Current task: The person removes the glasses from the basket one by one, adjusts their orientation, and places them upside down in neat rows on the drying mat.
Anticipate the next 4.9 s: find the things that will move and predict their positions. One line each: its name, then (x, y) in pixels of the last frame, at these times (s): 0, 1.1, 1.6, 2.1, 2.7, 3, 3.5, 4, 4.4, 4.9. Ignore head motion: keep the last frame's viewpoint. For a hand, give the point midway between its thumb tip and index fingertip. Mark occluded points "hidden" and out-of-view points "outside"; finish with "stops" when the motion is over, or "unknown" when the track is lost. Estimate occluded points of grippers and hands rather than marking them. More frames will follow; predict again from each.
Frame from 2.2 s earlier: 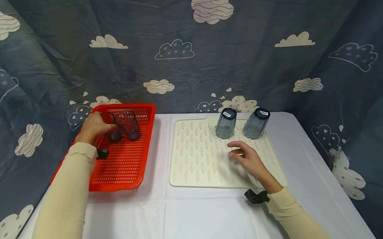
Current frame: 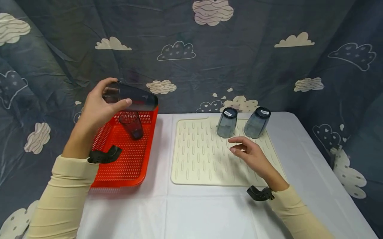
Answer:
smoky blue drinking glass: (132, 97) (188, 129) (200, 138) (200, 138) (204, 139) (204, 140) (204, 138) (205, 122) (205, 113) (201, 107)
left hand: (131, 90) (184, 123) (194, 132) (193, 132) (196, 134) (196, 134) (195, 132) (183, 130) (180, 133) (180, 136)
right hand: (235, 145) (235, 145) (235, 145) (231, 143) (223, 138) (220, 139) (221, 136) (223, 119) (220, 105) (209, 98)

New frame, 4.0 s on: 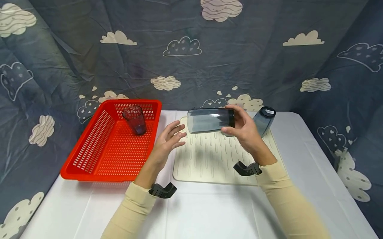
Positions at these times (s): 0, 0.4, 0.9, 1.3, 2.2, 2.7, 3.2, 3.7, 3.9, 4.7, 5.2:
smoky blue drinking glass: (210, 120) (210, 110) (206, 105) (203, 107) (202, 118) stops
left hand: (187, 127) (183, 130) (184, 134) (187, 137) (190, 138) stops
right hand: (228, 118) (225, 103) (214, 96) (208, 98) (206, 110) (205, 110) (204, 111) (205, 111) (204, 110) (223, 125) (231, 140)

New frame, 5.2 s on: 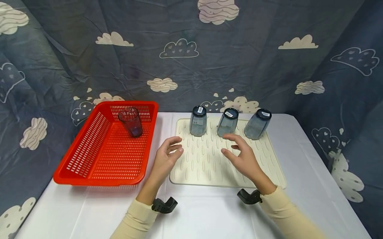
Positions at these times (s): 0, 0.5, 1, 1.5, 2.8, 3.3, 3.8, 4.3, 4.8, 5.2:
smoky blue drinking glass: (132, 122) (132, 122) (132, 122) (132, 122) (132, 122) (132, 123) (131, 127) (132, 127) (126, 128) (120, 119)
left hand: (187, 144) (187, 146) (170, 139) (139, 119) (139, 114) (138, 115) (139, 120) (140, 121) (132, 120) (123, 111)
right hand: (228, 142) (231, 145) (231, 146) (233, 148) (236, 152) (235, 153) (235, 154) (236, 155) stops

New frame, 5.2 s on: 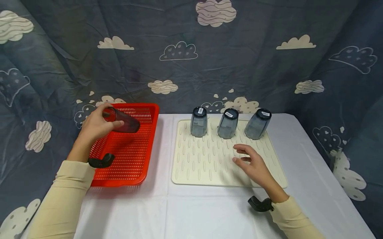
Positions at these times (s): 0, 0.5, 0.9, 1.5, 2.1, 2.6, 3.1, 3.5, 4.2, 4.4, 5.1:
smoky blue drinking glass: (121, 121) (130, 116) (147, 118) (183, 134) (212, 151) (218, 154) (222, 154) (238, 148) (274, 140) (280, 138) (274, 142)
left hand: (124, 113) (129, 108) (142, 111) (177, 129) (203, 144) (209, 147) (212, 147) (209, 145) (199, 147) stops
right hand: (238, 152) (237, 152) (237, 152) (236, 151) (235, 152) (232, 154) (236, 152) (252, 145) (292, 134) (297, 131) (283, 132)

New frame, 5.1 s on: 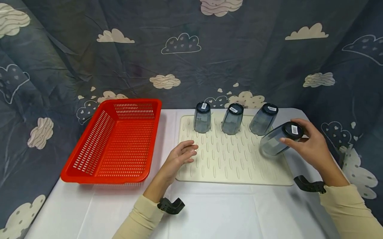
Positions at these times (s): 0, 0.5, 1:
smoky blue drinking glass: (281, 139) (275, 146) (275, 148)
right hand: (290, 129) (282, 136) (281, 138)

